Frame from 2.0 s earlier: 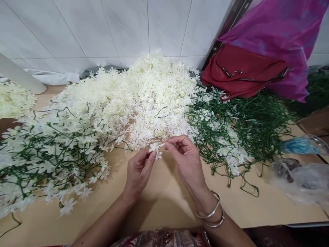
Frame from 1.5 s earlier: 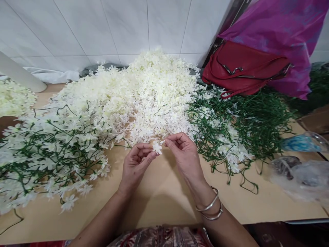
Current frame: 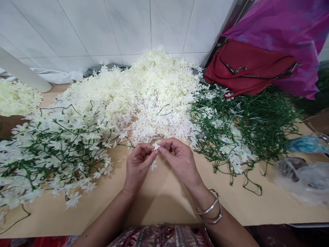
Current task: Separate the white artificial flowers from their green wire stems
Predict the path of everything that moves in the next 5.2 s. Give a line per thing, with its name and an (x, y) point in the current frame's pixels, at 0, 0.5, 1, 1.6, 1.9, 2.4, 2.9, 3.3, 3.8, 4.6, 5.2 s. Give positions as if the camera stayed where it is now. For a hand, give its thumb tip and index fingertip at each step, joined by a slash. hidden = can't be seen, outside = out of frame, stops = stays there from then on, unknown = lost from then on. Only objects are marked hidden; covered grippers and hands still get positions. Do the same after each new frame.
green wire stem: (162, 108) (162, 108) (162, 108) (162, 109) (161, 117) (152, 124) (156, 134) (160, 144) (162, 147) (162, 156) (156, 158)
white artificial flower: (156, 146) (157, 149) (175, 140) (175, 139) (175, 139) (175, 138) (178, 137) (172, 140) (167, 143) (163, 146) (159, 148)
white artificial flower: hidden hidden hidden hidden hidden hidden hidden (167, 141) (160, 169) stops
left hand: (159, 151)/(153, 149) (157, 150)/(155, 148) (156, 122)/(158, 117) (155, 118)/(154, 116) (157, 120)/(157, 119) (152, 124)/(153, 122) (162, 132)/(164, 134) (160, 137)/(161, 136) (161, 140)/(162, 140) (162, 144)/(160, 147) (158, 146)/(157, 149)
right hand: (159, 148)/(158, 146) (160, 148)/(154, 148) (176, 137)/(175, 139) (175, 136)/(174, 138) (175, 136)/(174, 139) (176, 135)/(173, 137) (179, 134)/(178, 135) (174, 136)/(173, 136) (169, 139)/(170, 138) (164, 143)/(166, 143) (161, 145)/(160, 147)

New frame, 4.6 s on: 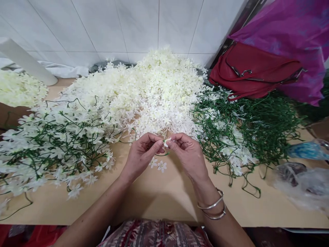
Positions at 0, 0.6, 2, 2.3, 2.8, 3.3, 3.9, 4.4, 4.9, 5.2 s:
green wire stem: (164, 153) (159, 155) (159, 154) (160, 156) (160, 157) (147, 148) (154, 186) (148, 177) stops
white artificial flower: (166, 143) (163, 145) (163, 143) (164, 145) (164, 145) (154, 144) (162, 179) stops
white artificial flower: (153, 163) (153, 163) (153, 163) (153, 163) (153, 163) (153, 163) (158, 154) (161, 147) (152, 139) (153, 138)
left hand: (164, 142)/(162, 144) (160, 143)/(159, 147) (160, 142)/(160, 145) (161, 144)/(160, 148) (161, 144)/(160, 148) (144, 135)/(144, 138) (159, 170)/(162, 167) (163, 150)/(166, 143) (150, 140)/(149, 138) (150, 139)/(150, 138)
right hand: (167, 141)/(168, 141) (163, 142)/(162, 144) (162, 142)/(163, 141) (161, 145)/(163, 145) (161, 145)/(163, 146) (155, 153)/(157, 151) (177, 146)/(175, 149) (167, 149)/(165, 148) (161, 139)/(159, 144) (163, 137)/(161, 139)

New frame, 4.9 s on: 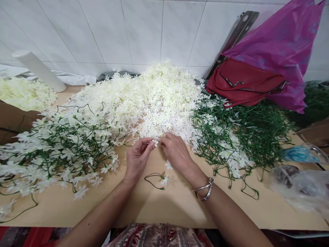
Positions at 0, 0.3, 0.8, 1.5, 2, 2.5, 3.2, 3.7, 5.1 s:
green wire stem: (151, 179) (151, 179) (151, 179) (151, 179) (160, 182) (169, 179) (155, 164) (157, 165) (155, 163)
white artificial flower: (165, 180) (165, 180) (165, 180) (165, 180) (165, 180) (177, 182) (165, 164) (166, 161) (165, 160)
white artificial flower: (155, 142) (156, 141) (159, 141) (163, 137) (175, 133) (177, 130) (162, 148) (161, 151) (159, 148)
left hand: (154, 142)/(153, 141) (154, 141)/(153, 141) (156, 143)/(155, 142) (153, 143)/(154, 139) (160, 191)/(163, 188) (170, 191)/(167, 190) (158, 149)/(156, 151) (158, 152)/(157, 154) (158, 149)/(157, 151)
right hand: (164, 143)/(162, 147) (166, 140)/(164, 142) (159, 144)/(162, 139) (165, 137)/(166, 139) (174, 132)/(176, 134) (177, 128)/(180, 130) (161, 148)/(163, 149) (160, 151)/(163, 152) (162, 144)/(163, 142)

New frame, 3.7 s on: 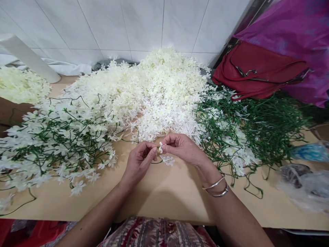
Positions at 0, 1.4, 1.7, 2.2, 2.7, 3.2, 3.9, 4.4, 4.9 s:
green wire stem: (156, 162) (154, 159) (156, 145) (155, 145) (151, 153) (154, 158) (156, 159) (155, 185) (109, 163)
white artificial flower: (165, 158) (164, 157) (161, 144) (157, 141) (152, 140) (163, 155) (167, 157) (162, 185) (117, 163)
white artificial flower: (160, 148) (158, 144) (158, 145) (158, 145) (157, 146) (158, 145) (160, 147) (134, 156) (110, 165)
white artificial flower: (170, 161) (170, 161) (170, 161) (170, 161) (170, 161) (170, 161) (170, 161) (168, 158) (174, 149)
left hand: (157, 148)/(156, 151) (157, 146)/(156, 147) (157, 146)/(154, 142) (156, 147)/(152, 144) (152, 142)/(151, 143) (155, 146)/(155, 148) (157, 146)/(156, 148) (159, 173)/(160, 175) (106, 158)/(119, 154)
right hand: (159, 148)/(162, 148) (161, 141)/(162, 138) (169, 130)/(170, 130) (159, 145)/(159, 142) (157, 142)/(157, 141) (157, 145)/(158, 142) (158, 146)/(161, 144) (173, 158)/(171, 160) (180, 149)/(178, 154)

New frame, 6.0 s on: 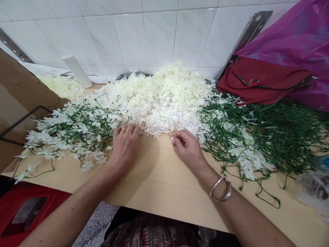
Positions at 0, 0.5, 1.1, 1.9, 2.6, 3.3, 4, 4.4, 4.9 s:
white artificial flower: (173, 140) (173, 138) (173, 136) (163, 137) (167, 139) (172, 139) (175, 138) stops
small white plastic stamen: hidden hidden hidden (170, 152) (170, 141) (173, 139) hidden hidden hidden
left hand: (136, 133)/(140, 131) (150, 131)/(150, 132) (169, 150)/(169, 139) (161, 136)/(162, 136) (166, 138)/(167, 139) (168, 143)/(170, 141) (166, 142)/(167, 135) (153, 125)/(152, 119) (157, 123)/(158, 119)
right hand: (175, 139)/(171, 138) (175, 138)/(170, 137) (176, 134)/(176, 134) (171, 148)/(171, 151) (173, 141)/(173, 143) (172, 142)/(175, 135) (175, 138)/(176, 139) (179, 138)/(182, 142) (178, 139)/(181, 143)

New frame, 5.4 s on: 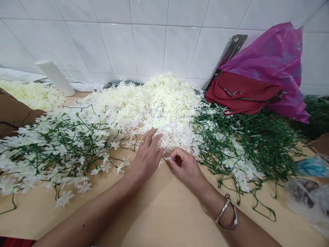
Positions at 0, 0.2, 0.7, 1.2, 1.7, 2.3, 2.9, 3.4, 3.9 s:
white artificial flower: (167, 158) (172, 154) (174, 151) (168, 157) (168, 158) (167, 157) (170, 156) (172, 151) (173, 151)
white artificial flower: hidden hidden hidden hidden hidden hidden (158, 140) (167, 149) (171, 152)
left hand: (162, 147)/(164, 137) (165, 152)/(167, 145) (160, 146)/(166, 142) (153, 138)/(156, 130) (150, 137)/(151, 136) (154, 138)/(158, 137) (158, 136)/(153, 138) (169, 146)/(165, 145) (170, 151)/(171, 152)
right hand: (169, 158)/(172, 162) (172, 154)/(175, 159) (173, 152)/(175, 155) (167, 158)/(169, 160) (168, 158)/(170, 159) (168, 158)/(170, 160) (169, 156)/(171, 158) (175, 151)/(174, 151) (172, 151)/(176, 142)

